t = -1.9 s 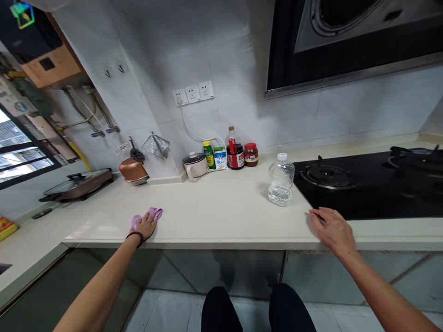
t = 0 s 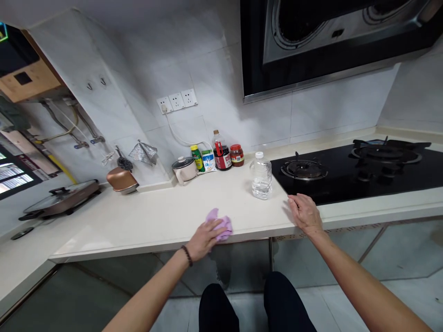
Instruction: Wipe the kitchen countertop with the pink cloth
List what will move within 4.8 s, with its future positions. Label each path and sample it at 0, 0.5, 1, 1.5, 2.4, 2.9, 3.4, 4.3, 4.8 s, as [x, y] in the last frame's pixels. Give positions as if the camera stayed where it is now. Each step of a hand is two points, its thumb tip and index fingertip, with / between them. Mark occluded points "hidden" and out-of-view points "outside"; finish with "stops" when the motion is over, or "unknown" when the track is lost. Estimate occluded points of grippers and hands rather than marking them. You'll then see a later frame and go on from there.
pink cloth: [219, 225] [278, 216] [223, 209] [184, 203] [225, 174] [196, 191] [159, 212] [224, 192] [144, 220]
left hand: [218, 237]/[226, 228] [281, 230]/[288, 221] unknown

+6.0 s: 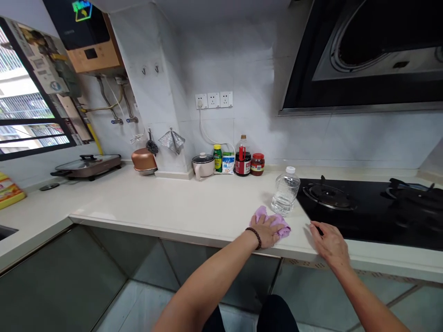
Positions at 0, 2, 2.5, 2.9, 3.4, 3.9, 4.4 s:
pink cloth: [273, 222] [222, 213] [151, 212] [198, 216] [268, 222] [189, 205] [183, 204]
left hand: [283, 239]/[285, 227] [230, 221]/[233, 212] [159, 215]/[160, 206] unknown

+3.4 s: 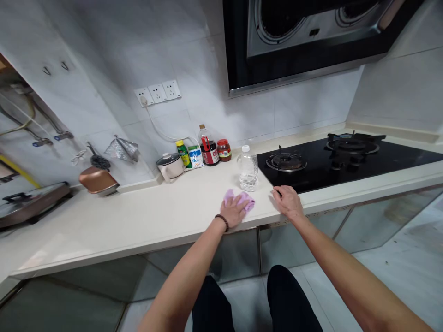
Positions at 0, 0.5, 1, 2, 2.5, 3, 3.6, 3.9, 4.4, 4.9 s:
pink cloth: [239, 200] [162, 210] [155, 211] [158, 214] [160, 211] [162, 205] stops
left hand: [243, 210]/[245, 200] [170, 213]/[171, 205] [164, 212]/[163, 204] [166, 216]/[167, 208] [168, 213]/[168, 206] [171, 205]/[171, 199] [171, 204]/[171, 198] unknown

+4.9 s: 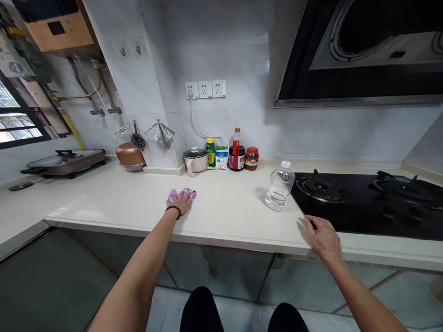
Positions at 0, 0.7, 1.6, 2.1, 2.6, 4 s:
pink cloth: [181, 196] [236, 212] [248, 202] [298, 225] [286, 202] [151, 208]
clear plastic water bottle: [280, 187] [280, 187] [280, 187] [280, 187] [268, 177] [265, 177]
left hand: [190, 199]/[190, 192] [246, 225]/[248, 213] [255, 209]/[256, 201] [304, 237]/[307, 228] [295, 212]/[295, 202] [159, 208]/[160, 201]
right hand: [305, 221]/[304, 219] [305, 220]/[303, 218] [309, 220]/[306, 213] [320, 224]/[322, 209] [317, 223]/[317, 208] [313, 221]/[311, 211]

